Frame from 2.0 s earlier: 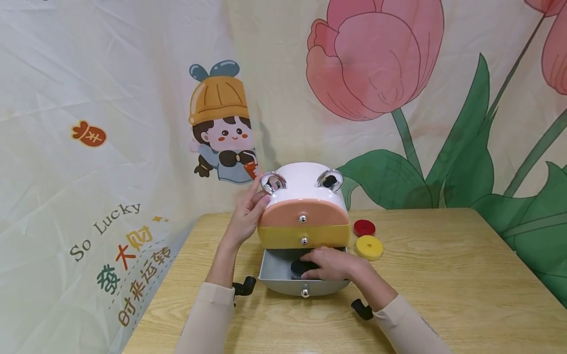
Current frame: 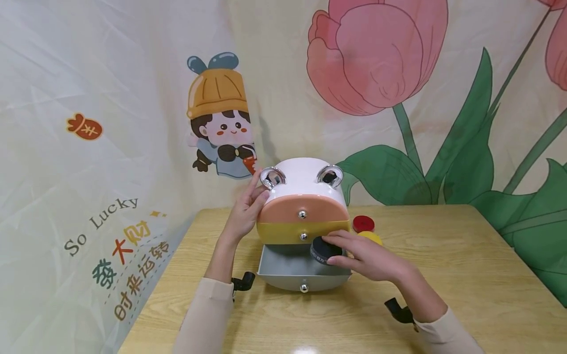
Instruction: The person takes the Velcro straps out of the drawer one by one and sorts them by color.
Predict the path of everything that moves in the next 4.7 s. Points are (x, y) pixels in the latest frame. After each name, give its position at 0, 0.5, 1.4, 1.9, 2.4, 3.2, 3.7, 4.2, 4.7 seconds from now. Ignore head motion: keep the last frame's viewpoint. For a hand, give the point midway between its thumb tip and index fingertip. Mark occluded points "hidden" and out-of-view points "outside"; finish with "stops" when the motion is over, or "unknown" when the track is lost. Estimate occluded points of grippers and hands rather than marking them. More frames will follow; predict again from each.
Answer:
black Velcro strap roll: (325, 250) (353, 234) (369, 243) (372, 246) (374, 257) (375, 265) stops
right hand: (310, 248) (337, 232) (352, 239) (354, 244) (356, 257) (357, 264) (358, 264) (360, 265) (356, 256)

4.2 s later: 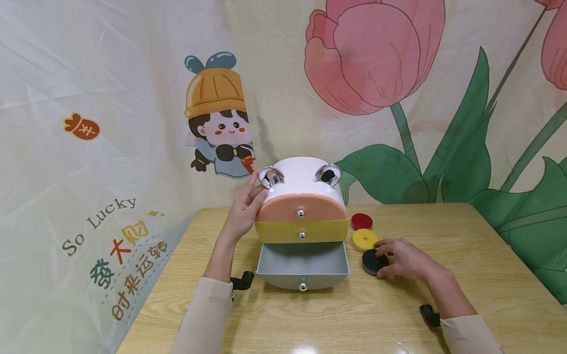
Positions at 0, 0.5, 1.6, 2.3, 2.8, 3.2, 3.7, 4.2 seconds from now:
right hand: (358, 264) (354, 255) (307, 273) (290, 285) (287, 290) (286, 292) (285, 293) (288, 284)

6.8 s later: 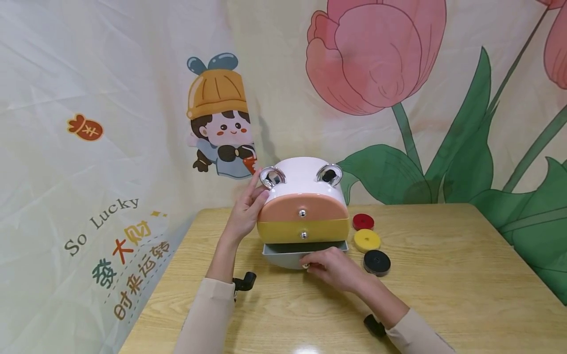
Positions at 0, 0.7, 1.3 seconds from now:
right hand: (289, 266) (288, 259) (287, 253)

